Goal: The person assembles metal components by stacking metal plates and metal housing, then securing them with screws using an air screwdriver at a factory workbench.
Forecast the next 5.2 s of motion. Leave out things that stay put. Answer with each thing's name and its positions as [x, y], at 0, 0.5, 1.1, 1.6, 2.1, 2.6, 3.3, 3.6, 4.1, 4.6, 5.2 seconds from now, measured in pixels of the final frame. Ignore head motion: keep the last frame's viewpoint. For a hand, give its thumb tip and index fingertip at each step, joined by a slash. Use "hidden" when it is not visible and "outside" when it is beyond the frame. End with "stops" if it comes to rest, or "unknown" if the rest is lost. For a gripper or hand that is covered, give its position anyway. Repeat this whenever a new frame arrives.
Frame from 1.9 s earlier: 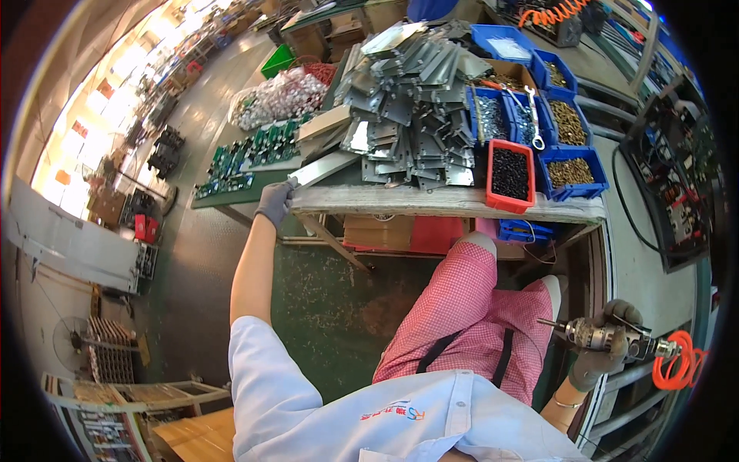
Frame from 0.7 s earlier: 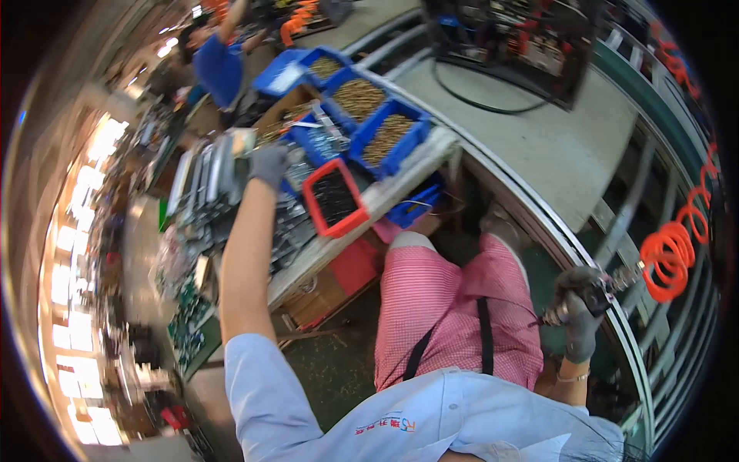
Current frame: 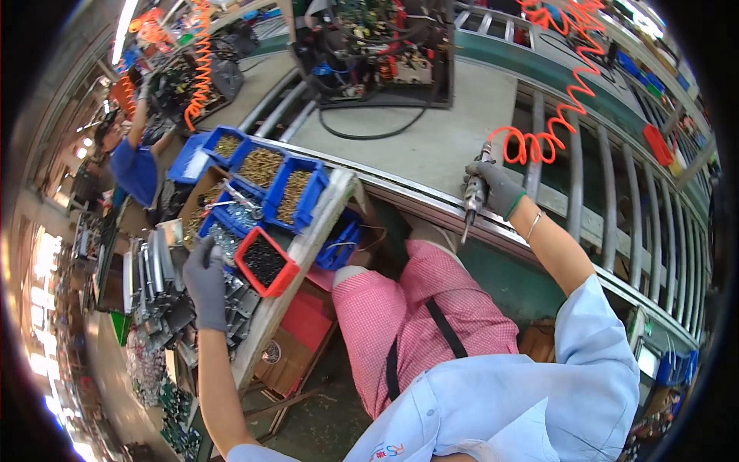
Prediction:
air screwdriver with orange coiled hose: [476, 191] [439, 155] [441, 146] stops
few shiny metal plates: hidden hidden [647, 358] [647, 358] [647, 358] [647, 358] [640, 346] [640, 347] [643, 350] [646, 351] [657, 343]
left hand: [216, 250]/[211, 241] [355, 231]/[352, 217] [429, 239]/[430, 229] [468, 222]/[449, 186] [452, 162]/[441, 134] [450, 156]/[434, 130] [488, 219]/[480, 187] [474, 230]/[464, 198] [470, 236]/[462, 211] [480, 238]/[477, 216] [501, 256]/[503, 237]
right hand: [468, 167]/[470, 171] [438, 143]/[446, 141] [527, 213]/[540, 196] [595, 272]/[618, 252] [649, 401]/[662, 405] [648, 397]/[657, 402] [624, 354]/[651, 333] [629, 353]/[644, 332] [647, 343]/[644, 335] [648, 342]/[645, 336] [667, 343]/[661, 340]

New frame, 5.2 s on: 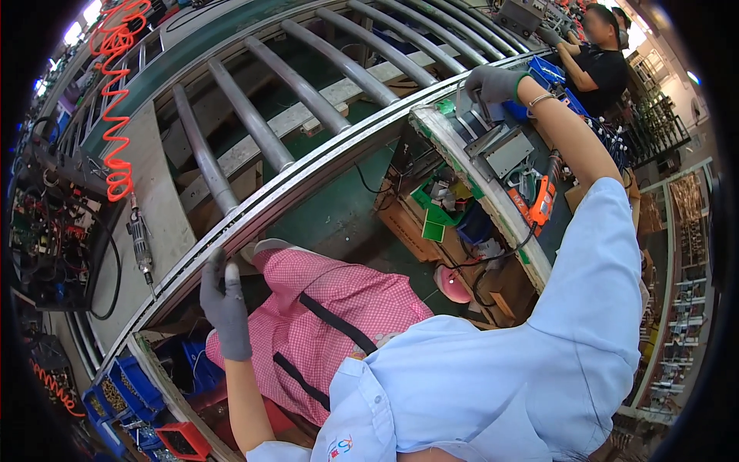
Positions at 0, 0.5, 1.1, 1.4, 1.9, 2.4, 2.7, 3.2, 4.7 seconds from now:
few shiny metal plates: [479, 106] [490, 88] [357, 170] [222, 353] outside outside outside hidden hidden
white paper strips: [501, 95] [501, 95] [501, 95] [501, 95] [501, 95] [501, 95] [501, 95] [501, 95] [522, 95]
left hand: [229, 267]/[219, 251] [267, 277]/[264, 262] [390, 217]/[320, 178] [254, 365]/[235, 341] outside outside outside outside [188, 353]/[208, 347]
right hand: [488, 96]/[479, 100] [496, 72]/[485, 70] [362, 122]/[336, 133] [197, 338]/[165, 320] [206, 373]/[197, 360] [199, 361]/[194, 342] [195, 359]/[189, 345] [216, 293]/[208, 286] [532, 75]/[529, 72]

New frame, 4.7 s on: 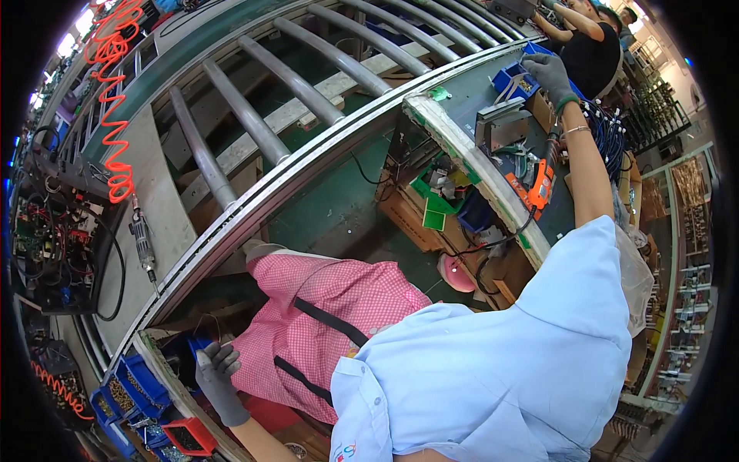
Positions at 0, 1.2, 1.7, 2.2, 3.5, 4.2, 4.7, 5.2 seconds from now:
white paper strips: [516, 81] [132, 364] [232, 237] [167, 109] hidden hidden hidden hidden
left hand: [193, 350]/[214, 345] [303, 217]/[282, 188] [241, 285]/[240, 278] [173, 273]/[142, 254] [166, 290]/[143, 278] [160, 280]/[146, 274] [162, 281]/[144, 275] [170, 267]/[143, 260]
right hand: [524, 60]/[521, 58] [223, 169]/[223, 164] [272, 218]/[283, 215] [200, 154]/[202, 147] [205, 208]/[207, 212] [200, 181]/[203, 187] [170, 161]/[169, 156] [457, 103]/[449, 76]

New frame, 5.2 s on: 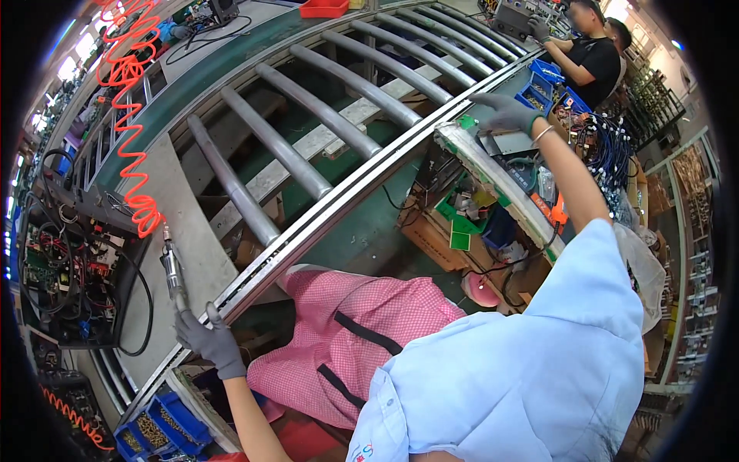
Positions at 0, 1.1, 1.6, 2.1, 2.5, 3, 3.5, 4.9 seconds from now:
gray metal plate with holes: [512, 142] [498, 148] [504, 120] [426, 218] [277, 411] outside outside outside
left hand: [208, 303]/[177, 296] [283, 283]/[264, 270] [316, 266]/[300, 255] [423, 234]/[416, 216] [335, 424]/[312, 402] outside outside unknown
right hand: [482, 128]/[470, 101] [512, 167]/[483, 133] [509, 138]/[494, 108] [454, 223]/[402, 197] [334, 392]/[305, 418] outside outside outside

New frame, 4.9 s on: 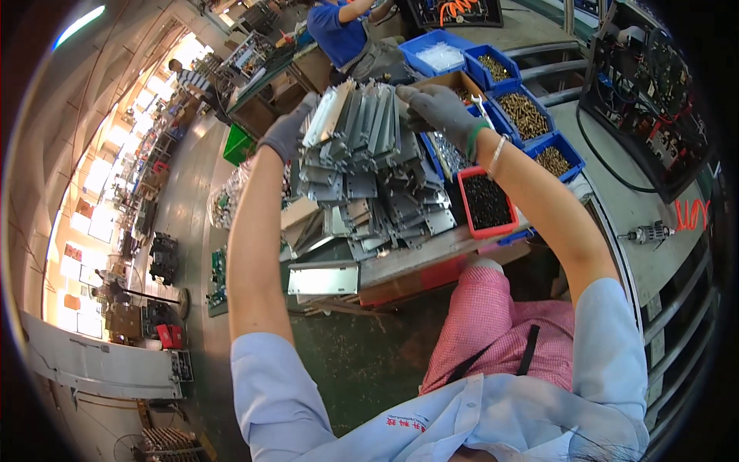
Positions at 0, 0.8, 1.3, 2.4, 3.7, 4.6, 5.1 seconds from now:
thick stack of metal plates: [352, 118] [352, 126] [365, 119] [318, 85] hidden hidden hidden
left hand: [307, 97]/[311, 120] [350, 117]/[328, 120] [361, 100]/[360, 112] [308, 73]/[306, 85] unknown
right hand: [398, 88]/[402, 107] [356, 94]/[355, 117] [364, 107]/[366, 111] [328, 79]/[318, 83] unknown

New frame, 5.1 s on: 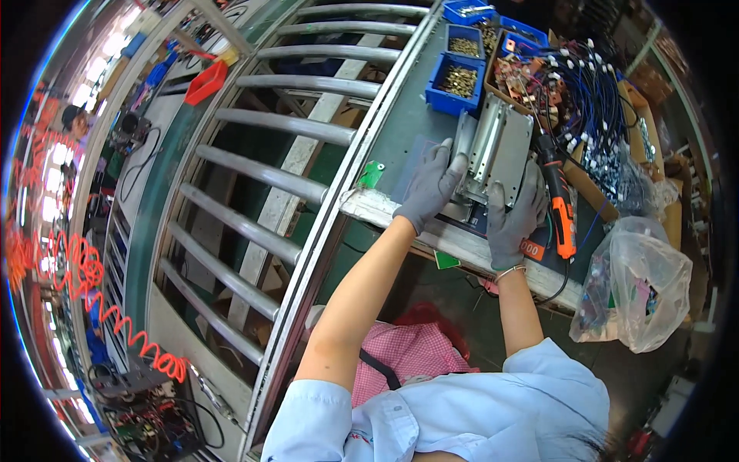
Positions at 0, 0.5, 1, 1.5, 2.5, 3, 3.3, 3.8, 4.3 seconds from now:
thick stack of metal plates: [494, 152] [442, 193] hidden hidden hidden hidden hidden hidden hidden
left hand: [464, 162]/[445, 142] [333, 287]/[322, 261] outside outside outside outside outside outside outside
right hand: [496, 185]/[533, 165] [387, 242]/[401, 194] [238, 372]/[216, 354] outside outside outside outside outside outside

